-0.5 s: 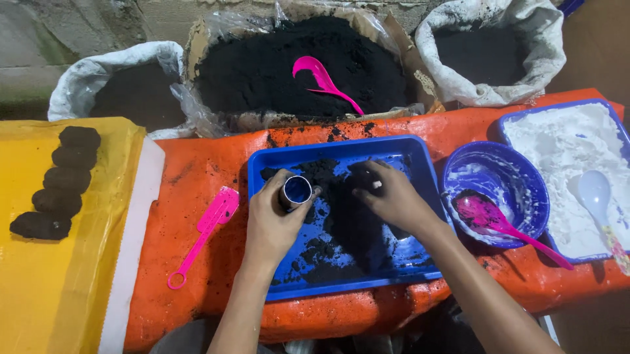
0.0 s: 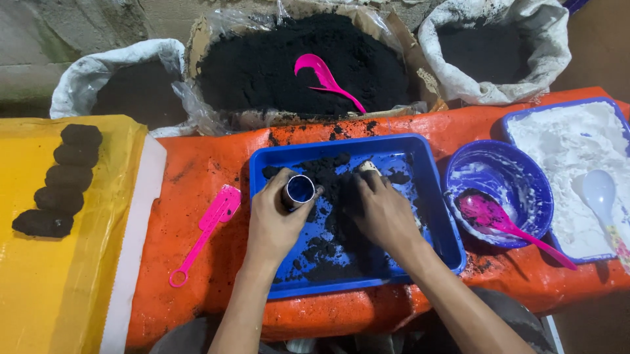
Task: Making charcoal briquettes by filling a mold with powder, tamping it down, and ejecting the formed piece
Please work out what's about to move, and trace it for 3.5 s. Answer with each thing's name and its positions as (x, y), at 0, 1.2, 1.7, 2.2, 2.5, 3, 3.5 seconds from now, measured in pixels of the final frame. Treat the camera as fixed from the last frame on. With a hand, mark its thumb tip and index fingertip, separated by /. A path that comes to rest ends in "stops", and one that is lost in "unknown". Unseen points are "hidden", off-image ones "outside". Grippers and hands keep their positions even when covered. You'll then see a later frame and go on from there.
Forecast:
metal tube mold: (299, 191) (305, 199) (318, 202) (327, 210) (328, 215) (326, 206) (324, 217)
left hand: (322, 195)/(307, 188) (330, 204)/(315, 196) (340, 212)/(328, 204) (343, 222)/(335, 203) (345, 223)/(342, 203) (342, 218)/(335, 198) (348, 214)/(334, 221)
right hand: (357, 218)/(356, 178) (365, 183)/(368, 173) (389, 154)/(394, 187) (339, 208)/(338, 178) (345, 227)/(333, 202) (335, 228)/(334, 204) (373, 200)/(364, 178)

